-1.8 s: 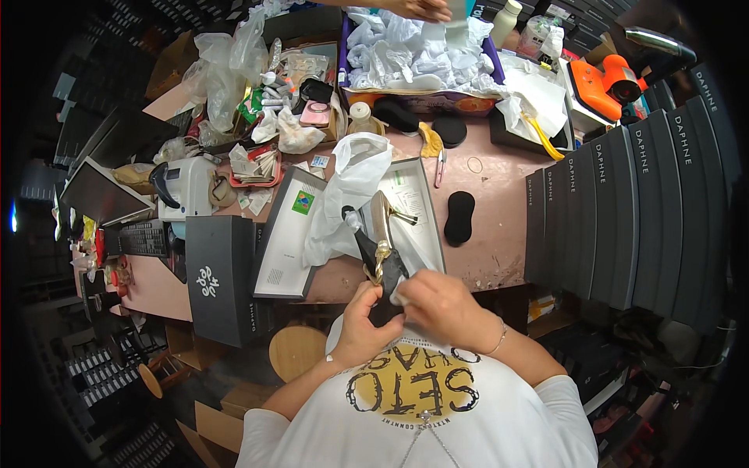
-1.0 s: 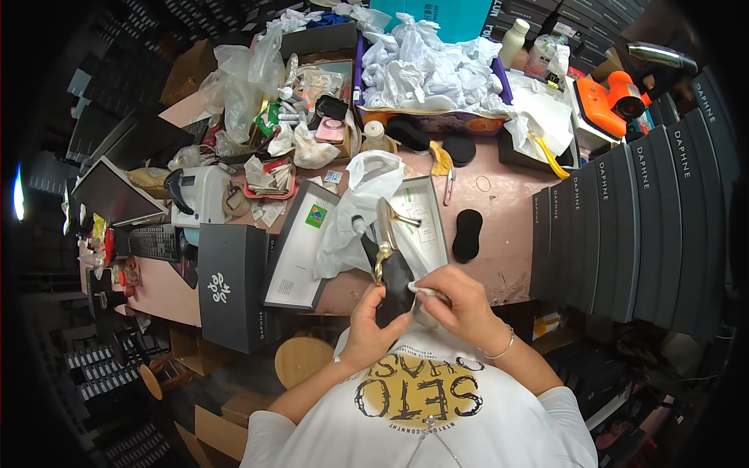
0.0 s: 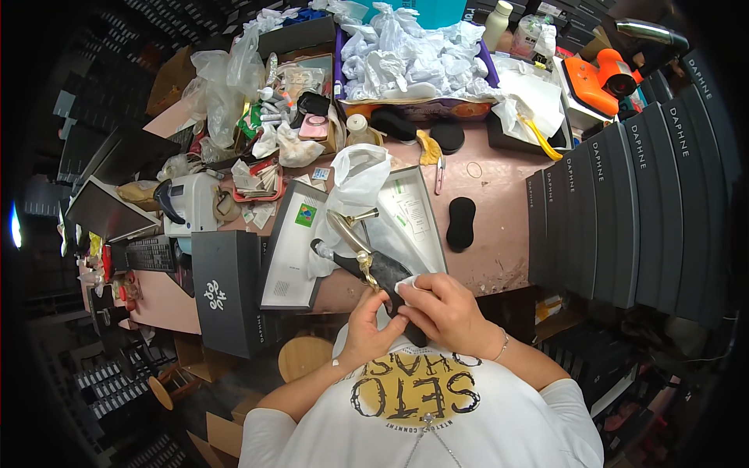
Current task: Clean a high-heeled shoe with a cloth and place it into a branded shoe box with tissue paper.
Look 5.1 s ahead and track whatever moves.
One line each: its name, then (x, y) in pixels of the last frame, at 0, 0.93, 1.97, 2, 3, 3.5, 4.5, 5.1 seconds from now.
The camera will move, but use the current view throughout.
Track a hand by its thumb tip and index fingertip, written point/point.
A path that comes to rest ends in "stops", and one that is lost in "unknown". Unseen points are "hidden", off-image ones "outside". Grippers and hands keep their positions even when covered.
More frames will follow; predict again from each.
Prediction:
black high-heeled shoe with gold trim: (377, 266) (381, 266) (392, 265) (392, 264) (389, 267) (385, 264) (393, 263) (397, 263)
small white cleaning cloth: (406, 285) (416, 299) (446, 278) (446, 279) (451, 270) (414, 286) (451, 278) (447, 296)
left hand: (406, 315)/(403, 292) (408, 318)/(405, 295) (408, 310)/(412, 294) (408, 310)/(412, 293) (411, 310)/(411, 296) (411, 309)/(412, 294) stops
right hand: (408, 308)/(405, 290) (420, 316)/(413, 305) (436, 279)/(436, 268) (435, 281)/(436, 270) (444, 272)/(445, 260) (418, 294)/(417, 285) (443, 285)/(437, 277) (433, 298)/(439, 286)

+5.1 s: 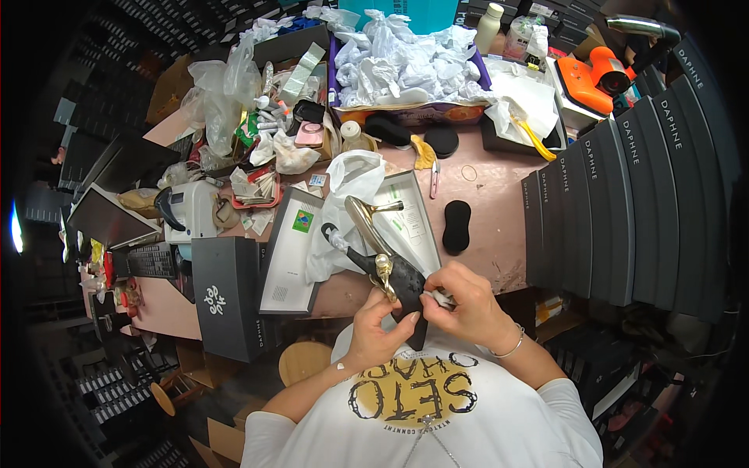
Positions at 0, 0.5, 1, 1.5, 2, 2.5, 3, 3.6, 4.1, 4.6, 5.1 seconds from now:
small white cleaning cloth: (440, 298) (443, 295) (410, 290) (409, 291) (415, 306) (409, 291) (417, 301) (417, 298) (411, 291) (426, 295) (409, 292)
right hand: (427, 301)/(431, 288) (428, 297)/(432, 284) (413, 307)/(412, 292) (416, 309)/(413, 297) (422, 318)/(414, 308) (416, 313)/(410, 303) (421, 319)/(413, 308) (424, 316)/(414, 305) (421, 312)/(411, 302) (436, 316)/(422, 304) (426, 314)/(409, 302)

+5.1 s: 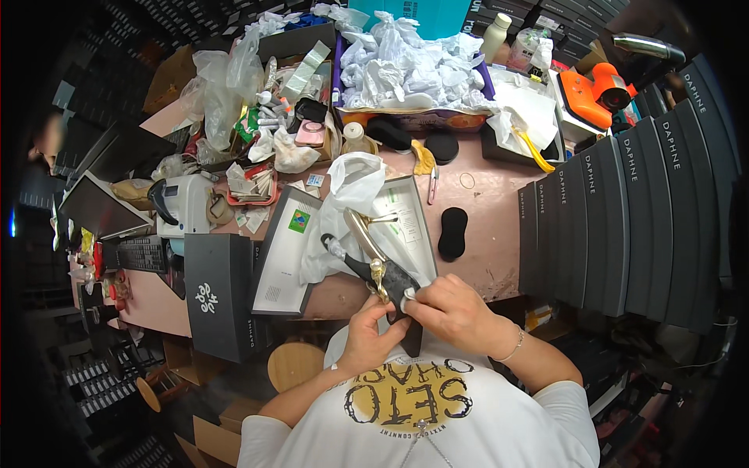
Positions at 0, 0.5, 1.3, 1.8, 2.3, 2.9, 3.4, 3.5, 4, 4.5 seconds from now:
black high-heeled shoe with gold trim: (386, 271) (384, 272) (390, 265) (391, 265) (395, 264) (397, 262) (401, 270) (397, 270) (342, 236) (324, 204)
small white cleaning cloth: (408, 297) (433, 293) (435, 282) (439, 285) hidden hidden (455, 280) (451, 272) (411, 195) (371, 135)
left hand: (407, 321)/(407, 308) (403, 319)/(402, 305) (412, 314)/(404, 303) (421, 319)/(416, 301) (423, 322)/(421, 304) (424, 322)/(419, 304) (414, 317)/(419, 303) (411, 316)/(417, 303) (352, 256)/(356, 255) (344, 227)/(340, 219)
right hand: (424, 319)/(409, 307) (445, 308)/(437, 298) (437, 301)/(431, 291) (434, 311)/(434, 298) (437, 314)/(439, 306) (441, 306)/(445, 300) (449, 287)/(448, 272) (445, 280)/(443, 262) (415, 206)/(412, 193) (369, 137)/(366, 129)

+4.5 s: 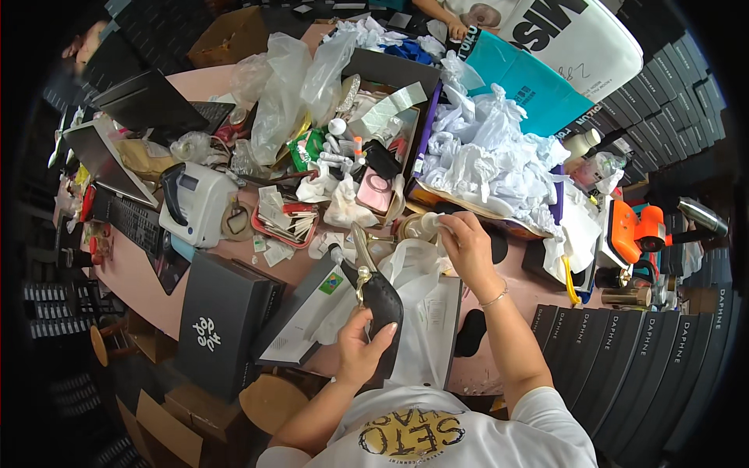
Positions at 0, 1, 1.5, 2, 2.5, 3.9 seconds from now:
black high-heeled shoe with gold trim: (377, 292) (391, 344) (382, 358) (386, 369) (389, 371) (395, 372)
small white cleaning cloth: (446, 230) (476, 262) (428, 219) (426, 408) (420, 407) (419, 406)
clear plastic bottle with white cap: (419, 228) (460, 225) (421, 231) (432, 239) stops
left hand: (392, 326)/(389, 315) (410, 384)/(408, 374) (403, 400)/(398, 390) (404, 411)/(398, 398) (401, 413)/(398, 405) (404, 415)/(402, 407)
right hand: (442, 231)/(442, 221) (506, 244)/(507, 243) (433, 226)/(434, 210) (430, 420)/(428, 412) (419, 420)/(420, 416) (418, 417)/(422, 416)

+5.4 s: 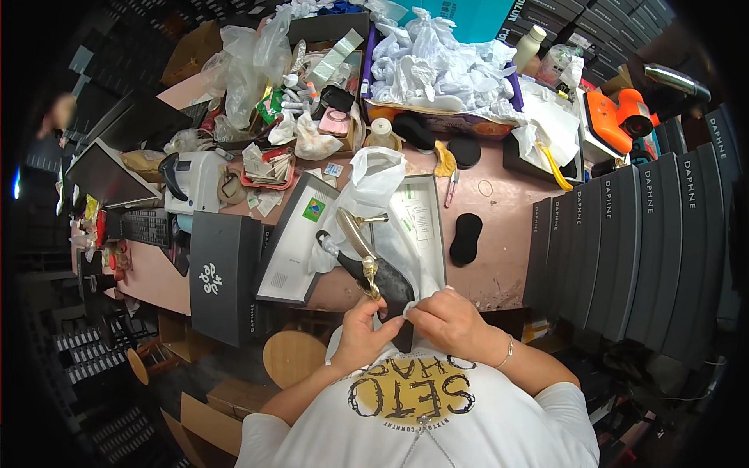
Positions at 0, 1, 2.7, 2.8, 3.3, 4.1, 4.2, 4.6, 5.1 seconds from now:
black high-heeled shoe with gold trim: (380, 273) (379, 271) (383, 269) (382, 270) (383, 271) (382, 273) (384, 268) (388, 249) (416, 307)
small white cleaning cloth: (410, 309) (408, 308) (416, 304) (415, 306) (410, 303) (422, 285) (407, 304) (447, 273) (447, 332)
left hand: (401, 323)/(394, 309) (401, 321)/(393, 308) (404, 321)/(395, 306) (403, 321)/(394, 307) (404, 322)/(396, 309) (403, 320)/(397, 306) (403, 320)/(398, 306) (396, 301)/(390, 276) (409, 351)/(409, 333)
right hand: (419, 324)/(410, 312) (416, 323)/(409, 312) (419, 319)/(416, 310) (415, 316)/(415, 306) (415, 308)/(418, 300) (418, 291)/(422, 284) (410, 310)/(414, 302) (435, 276)/(439, 269) (435, 336)/(436, 330)

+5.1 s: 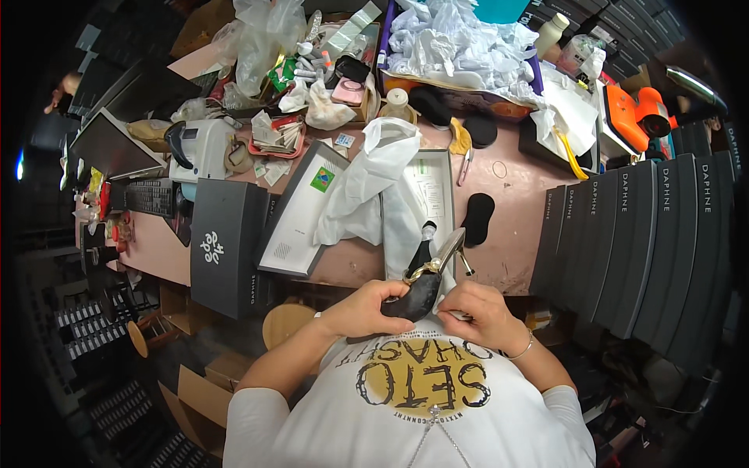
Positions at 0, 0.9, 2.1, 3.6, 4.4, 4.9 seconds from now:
black high-heeled shoe with gold trim: (424, 284) (427, 288) (426, 288) (385, 244) stops
small white cleaning cloth: (455, 312) (413, 312) (439, 302) (411, 283) (415, 282) (412, 297)
left hand: (413, 330)/(415, 311) (412, 335)/(419, 318) (412, 335)/(420, 315) (402, 304)/(402, 287) (404, 304)/(402, 289) (402, 305)/(396, 292)
right hand: (442, 316)/(443, 309) (430, 331)/(421, 320) (443, 318)/(435, 307) (412, 299)/(412, 289) (417, 299)/(418, 289) (416, 309)/(417, 301)

